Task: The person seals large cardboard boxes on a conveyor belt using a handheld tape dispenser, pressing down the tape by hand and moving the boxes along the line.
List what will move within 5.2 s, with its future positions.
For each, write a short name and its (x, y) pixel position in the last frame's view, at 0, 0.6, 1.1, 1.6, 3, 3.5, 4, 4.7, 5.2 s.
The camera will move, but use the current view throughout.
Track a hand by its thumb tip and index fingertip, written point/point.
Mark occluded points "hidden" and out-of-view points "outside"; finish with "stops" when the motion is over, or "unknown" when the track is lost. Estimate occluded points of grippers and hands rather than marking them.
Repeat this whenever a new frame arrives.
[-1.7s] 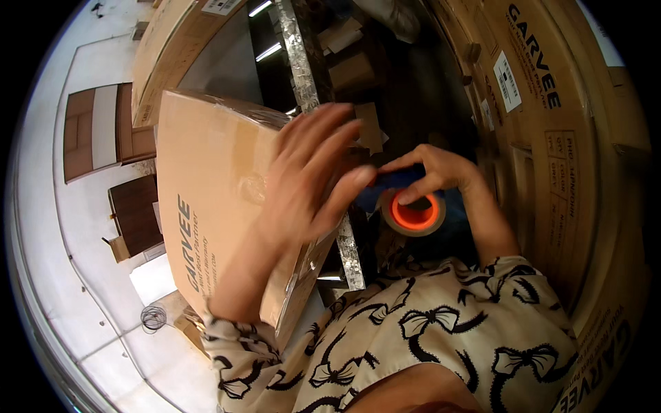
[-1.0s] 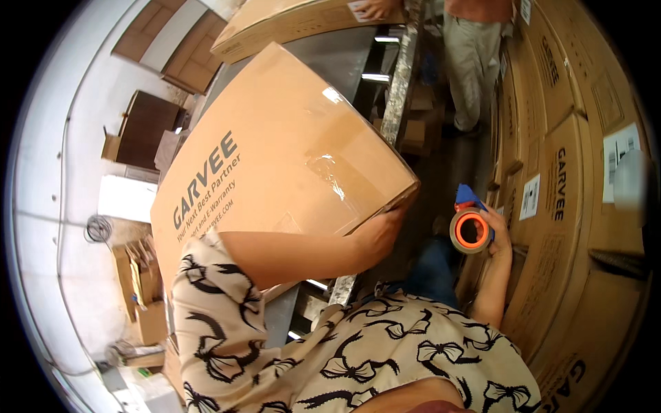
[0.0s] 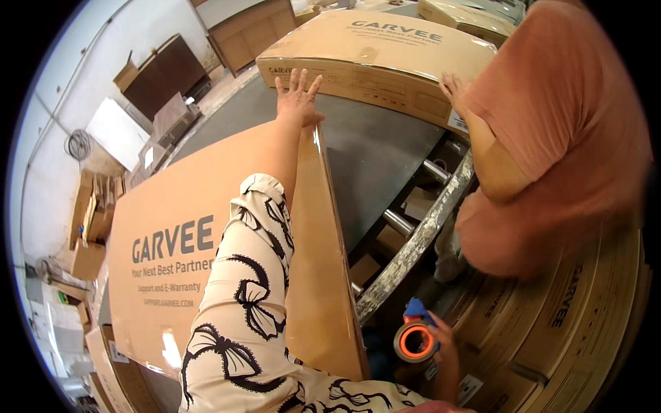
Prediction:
blue and orange tape dispenser: (416, 335) (435, 292) (215, 306) (234, 309) (281, 200) (277, 241) (277, 241) (277, 241) (312, 272)
large Garvee cardboard box: (222, 248) (189, 289) (198, 277) (187, 281) (191, 292) (177, 306) (187, 313) (198, 347) (214, 351)
left hand: (323, 100)/(317, 87) (251, 283)/(245, 256) (117, 334)/(122, 337) (123, 332)/(133, 323) (169, 372)/(183, 379) (122, 282)/(119, 282) (133, 324)/(137, 322) outside outside
right hand: (431, 328)/(426, 315) (455, 306)/(438, 295) (190, 323)/(193, 312) (315, 377)/(324, 367) (251, 225)/(253, 200) outside/(200, 398) outside outside (269, 351)/(282, 335)

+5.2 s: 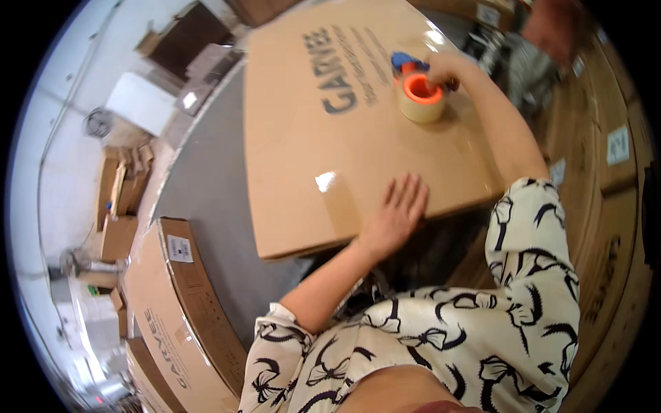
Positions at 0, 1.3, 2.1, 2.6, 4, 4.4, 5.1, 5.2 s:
blue and orange tape dispenser: (418, 89) (506, 244) (453, 227) (415, 248) (474, 262) (438, 278) (351, 291) (354, 286)
large Garvee cardboard box: (356, 119) (356, 119) (356, 119) (356, 119) (368, 113) (341, 156) stops
left hand: (421, 224)/(422, 186) (452, 201)/(453, 174) (332, 233)/(321, 184) (331, 237)/(326, 200) (505, 213)/(506, 200) (381, 284)/(409, 252) (407, 307)/(428, 273) (422, 300)/(425, 276)
right hand: (432, 88)/(435, 82) (484, 266)/(507, 237) (407, 271)/(425, 236) (358, 287)/(386, 257) (500, 269)/(491, 258) (467, 285)/(454, 282) (371, 322)/(377, 298) (365, 313)/(375, 288)

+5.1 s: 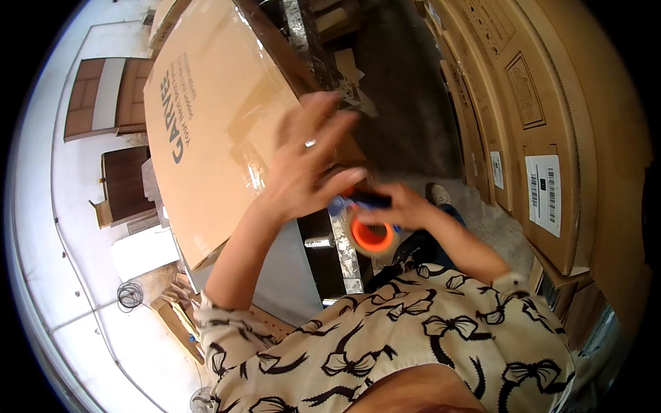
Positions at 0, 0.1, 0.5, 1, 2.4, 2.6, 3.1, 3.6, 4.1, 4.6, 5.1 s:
blue and orange tape dispenser: (368, 219) (365, 214) (402, 217) (335, 184) (403, 73) (401, 9) (307, 264) (268, 285) (363, 249) (301, 307) (264, 260)
large Garvee cardboard box: (222, 129) (222, 129) (222, 129) (232, 118) (235, 133) (217, 165) (211, 229) stops
left hand: (357, 175)/(335, 125) (381, 155)/(369, 135) (221, 127)/(208, 118) (195, 260)/(200, 254) (235, 269)/(240, 264) (266, 265)/(271, 263) (256, 282)/(261, 268) (241, 331)/(246, 322) (261, 321)/(267, 315) (266, 367)/(268, 361) (262, 363)/(269, 353)
right hand: (365, 226)/(358, 199) (353, 223)/(345, 193) (403, 204)/(380, 181) (354, 144)/(324, 160) (418, 40)/(402, 43) outside (301, 264)/(299, 243) (258, 275)/(255, 262) (364, 238)/(354, 237) (300, 304)/(297, 276) (264, 255)/(261, 247)

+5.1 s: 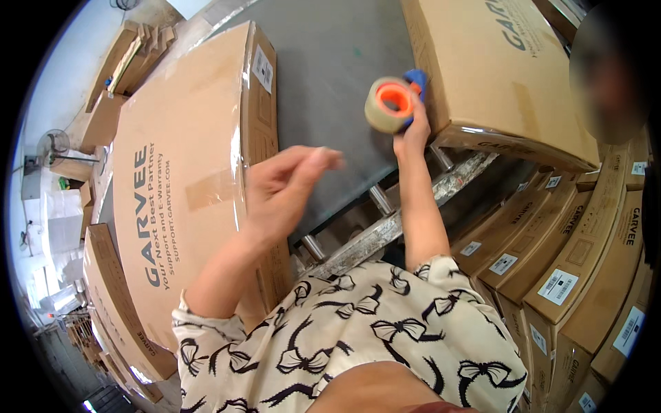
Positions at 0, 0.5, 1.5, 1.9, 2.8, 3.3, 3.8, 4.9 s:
blue and orange tape dispenser: (396, 101) (458, 259) (495, 250) (498, 241) (506, 243) (513, 231) (500, 233) hidden
large Garvee cardboard box: (496, 72) (509, 72) (521, 71) (525, 70) (525, 70) (525, 70) (525, 70) (512, 48)
left hand: (323, 153)/(337, 155) (420, 69)/(423, 84) (508, 143)/(521, 116) (528, 143)/(549, 137) (489, 131)/(491, 95) (521, 165)/(538, 162) (583, 167)/(593, 164) (482, 114)/(470, 87)
right hand: (418, 103)/(408, 95) (471, 258)/(469, 242) (511, 250)/(505, 233) (514, 244)/(506, 227) (519, 247)/(512, 231) (528, 235)/(520, 219) (512, 241)/(506, 230) unknown

